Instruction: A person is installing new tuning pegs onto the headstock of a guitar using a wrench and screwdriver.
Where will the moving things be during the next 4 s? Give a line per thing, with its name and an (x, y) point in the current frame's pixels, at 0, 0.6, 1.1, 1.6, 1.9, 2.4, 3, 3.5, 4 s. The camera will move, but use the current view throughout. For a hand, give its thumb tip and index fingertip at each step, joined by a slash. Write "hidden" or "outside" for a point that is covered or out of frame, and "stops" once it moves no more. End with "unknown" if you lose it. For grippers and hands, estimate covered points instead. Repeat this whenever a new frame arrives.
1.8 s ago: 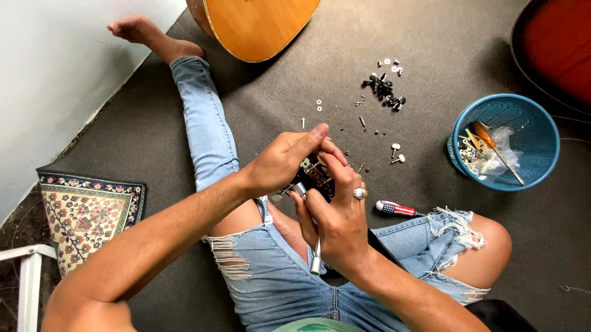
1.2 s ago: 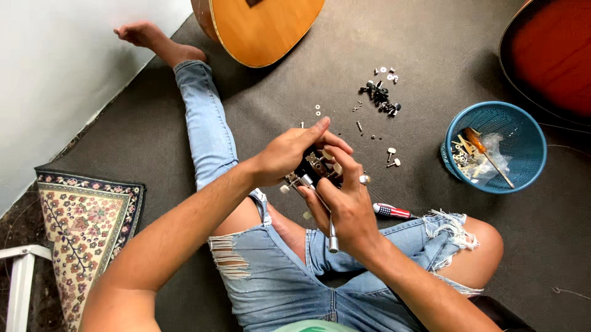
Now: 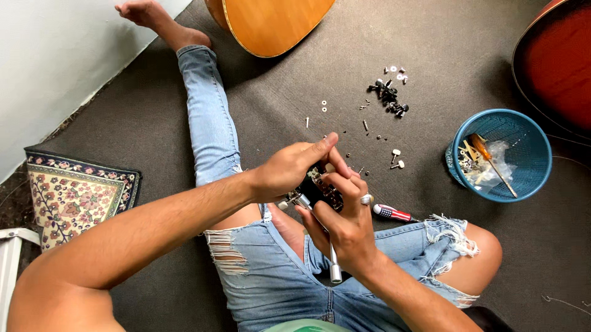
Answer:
black guitar: (319, 187) (323, 179) (320, 186) (366, 244) (368, 238) (371, 226) (358, 227) (352, 218) (342, 212)
Y-shaped socket wrench: (331, 235) (345, 226) (358, 226) (408, 207) (405, 179) (403, 191) stops
left hand: (336, 133)/(350, 177) (334, 121)/(358, 155) (314, 209)/(296, 163) (308, 196)/(298, 170) (311, 182)/(302, 156) (317, 165)/(313, 141) (303, 173)/(298, 154) (306, 173)/(302, 149) (299, 173)/(295, 148)
right hand: (300, 206)/(321, 216) (312, 199)/(336, 211) (328, 209)/(352, 223) (386, 185)/(402, 207) (397, 174)/(408, 184) (405, 195)/(414, 169) (356, 189)/(356, 183) (351, 161)/(352, 158) (354, 162)/(357, 155)

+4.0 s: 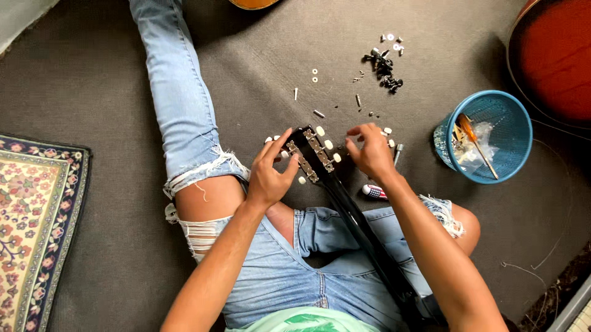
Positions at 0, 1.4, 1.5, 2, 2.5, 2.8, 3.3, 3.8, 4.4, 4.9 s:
right hand: (348, 141)/(350, 134) (304, 144)/(303, 136) (305, 144)/(304, 136) (307, 150)/(308, 146) (298, 154)/(301, 148) (300, 156)/(299, 153) (293, 148)/(294, 147) (297, 151)/(291, 144) (301, 147)/(293, 137) (303, 144)/(289, 136)

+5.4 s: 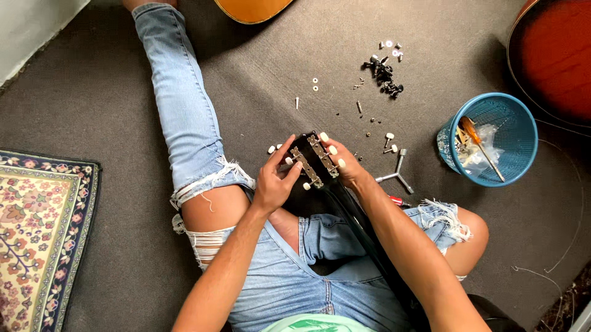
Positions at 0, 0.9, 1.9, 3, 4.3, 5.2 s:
black guitar: (344, 203) (359, 215) (351, 214) (343, 215) (314, 151) (313, 145)
right hand: (311, 163)/(308, 142) (382, 130)/(380, 123) (314, 160)/(310, 153) (304, 158)/(302, 154) stops

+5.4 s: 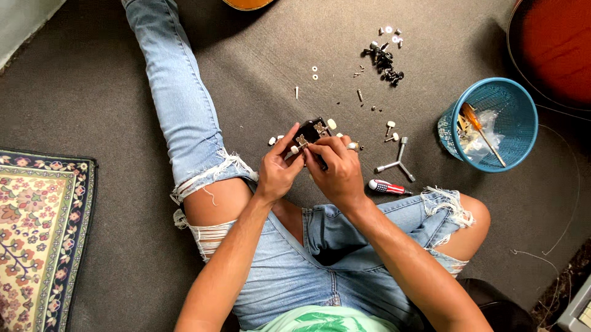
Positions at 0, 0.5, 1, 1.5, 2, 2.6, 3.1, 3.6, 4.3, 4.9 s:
black guitar: (316, 136) (316, 136) (315, 135) (361, 202) (364, 204) (371, 214) (371, 218) (373, 218) (360, 209) (363, 217)
left hand: (306, 157)/(297, 122) (308, 156)/(297, 122) (308, 155)/(300, 121) (309, 156)/(299, 127) (312, 159)/(301, 129) (312, 164)/(298, 131) (311, 163)/(298, 133) (327, 157)/(318, 126) (309, 154)/(296, 127) (313, 155)/(296, 122)
right hand: (308, 149)/(309, 148) (307, 149)/(308, 147) (317, 153)/(319, 149) (393, 216)/(391, 215) (444, 255)/(453, 264) (420, 259)/(425, 268) (400, 253)/(410, 264) (400, 245)/(409, 259) (386, 249)/(394, 252) (341, 171)/(343, 167)

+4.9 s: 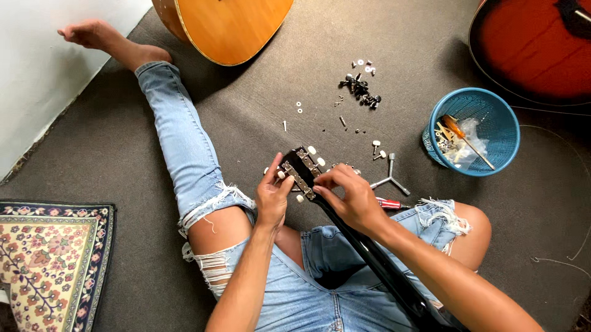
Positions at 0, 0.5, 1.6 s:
black guitar: (349, 231) (299, 158) (299, 158)
right hand: (317, 188)/(318, 184) (293, 169)/(294, 166) (293, 170)/(295, 168)

